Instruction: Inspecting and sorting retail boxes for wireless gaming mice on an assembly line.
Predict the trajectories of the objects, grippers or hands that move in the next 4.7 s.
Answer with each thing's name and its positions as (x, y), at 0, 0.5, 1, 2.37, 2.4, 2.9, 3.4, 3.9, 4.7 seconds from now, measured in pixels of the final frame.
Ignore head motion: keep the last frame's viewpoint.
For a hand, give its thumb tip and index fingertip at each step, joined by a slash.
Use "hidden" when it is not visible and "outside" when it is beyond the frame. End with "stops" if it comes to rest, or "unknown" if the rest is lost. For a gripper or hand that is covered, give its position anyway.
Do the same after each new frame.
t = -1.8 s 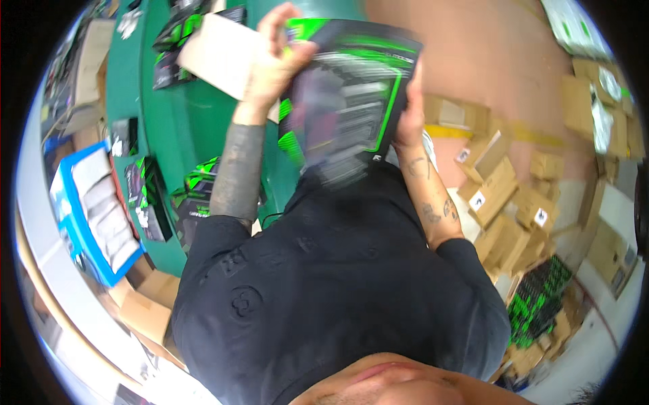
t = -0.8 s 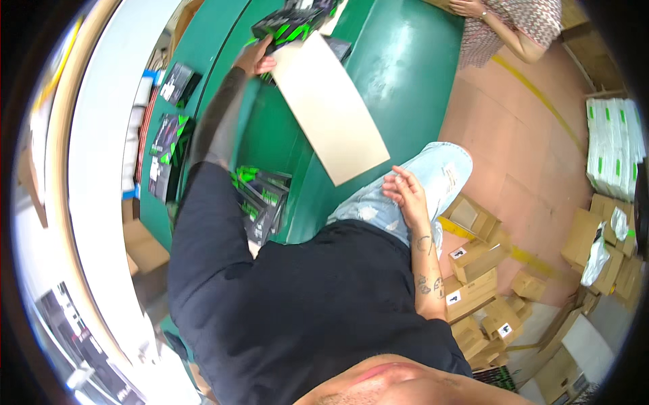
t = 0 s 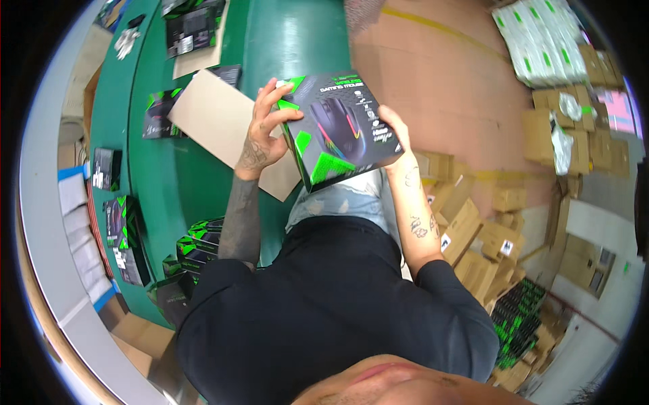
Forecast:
black and green mouse box: (340, 127) (359, 175) (341, 173) (183, 222) stops
black and green mouse box: (226, 77) (226, 77) (226, 77) (219, 111) (220, 111) (268, 82) (363, 149) (347, 168) (332, 191)
beige and white cardboard sheet: (225, 124) (225, 124) (225, 124) (301, 184) (300, 183) (250, 145) stops
left hand: (289, 125)/(293, 107) (271, 103)/(306, 90) (283, 109)/(273, 74) (204, 114)/(194, 127) (205, 118)/(192, 133) (258, 111)/(246, 92) (367, 116)/(359, 79) (331, 125)/(350, 101) (335, 101)/(342, 128)
right hand: (383, 112)/(359, 98) (395, 153)/(390, 115) (382, 164)/(379, 119) (335, 177)/(332, 148) (330, 177)/(327, 145) (341, 143)/(337, 119) (412, 144)/(420, 109) (389, 134)/(366, 129) (390, 145)/(350, 130)

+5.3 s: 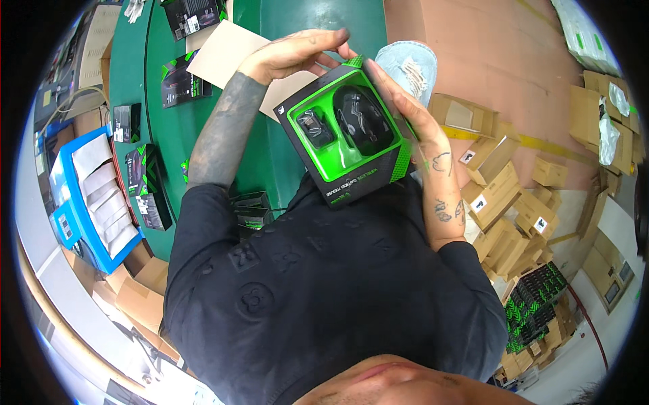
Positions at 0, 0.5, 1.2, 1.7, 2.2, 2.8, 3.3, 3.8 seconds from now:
black and green mouse box: (343, 132) (217, 147) (184, 171) stops
black and green mouse box: (185, 81) (185, 81) (190, 72) (184, 61) (202, 27) (372, 132) (368, 94) (379, 98)
left hand: (332, 35)/(344, 52) (194, 136)/(203, 110) (191, 82)/(186, 91) (191, 63)/(196, 61) (216, 69)/(212, 52) (349, 80)/(362, 62) (355, 46)/(349, 22) (205, 20)/(238, 40)
right hand: (401, 94)/(370, 66) (332, 97)/(330, 72) (351, 87)/(347, 80) (347, 85)/(344, 78) (337, 91)/(339, 54) (410, 73)/(390, 55) (407, 82)/(415, 47) (427, 102)/(436, 60)

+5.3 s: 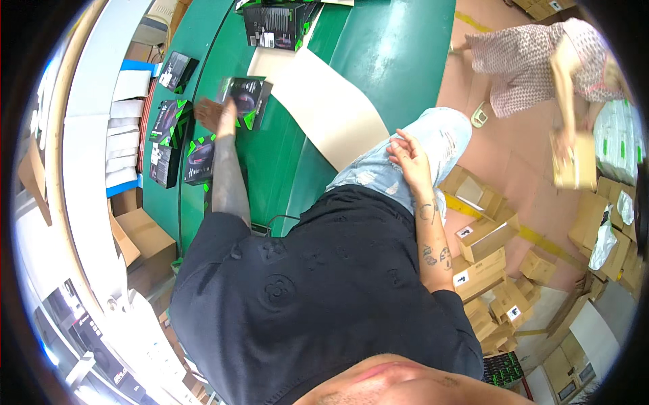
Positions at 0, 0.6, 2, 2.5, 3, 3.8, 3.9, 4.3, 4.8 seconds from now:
black and green mouse box: (276, 26) hidden (288, 30) (395, 140) (402, 147) (277, 137) (231, 143) (210, 143) (210, 143)
black and green mouse box: hidden hidden hidden hidden hidden hidden hidden (296, 4) (329, 4)
beige and white cardboard sheet: (319, 104) (258, 89) (231, 129) stops
left hand: (241, 93)/(230, 95) (228, 65)/(226, 59) (311, 62)/(305, 51) (394, 100)/(397, 86) (358, 59)/(378, 92) (260, 113)/(256, 94) (214, 126)/(205, 118) (277, 33)/(270, 42) (316, 34)/(294, 19)
right hand: (395, 143)/(399, 130) (408, 147)/(407, 138) (416, 136)/(409, 127) (425, 142)/(448, 117) (451, 144)/(456, 123) (385, 146)/(379, 133) (373, 150)/(371, 138) (377, 158)/(375, 147) (416, 138)/(393, 133)

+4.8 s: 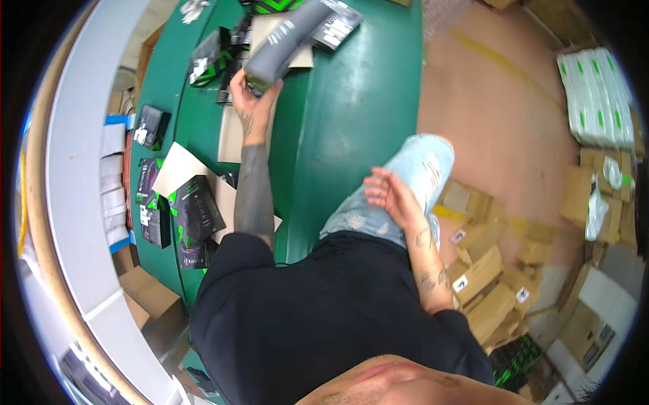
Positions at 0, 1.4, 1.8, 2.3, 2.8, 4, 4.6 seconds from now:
black and green mouse box: (284, 46) (407, 200) (263, 155) (232, 169) stops
black and green mouse box: (229, 86) (229, 86) (229, 86) (225, 106) (279, 86) (392, 171) (228, 192)
left hand: (276, 80)/(250, 68) (381, 143)/(384, 109) (232, 148)/(219, 142) (224, 95)/(221, 106) (261, 101)/(240, 89) (372, 125)/(367, 88) (194, 136)/(194, 138)
right hand: (397, 171)/(373, 168) (454, 175)/(433, 154) (390, 167)/(382, 156) (383, 172)/(378, 163) (388, 171)/(382, 163) (441, 175)/(436, 150) (370, 179)/(366, 170)

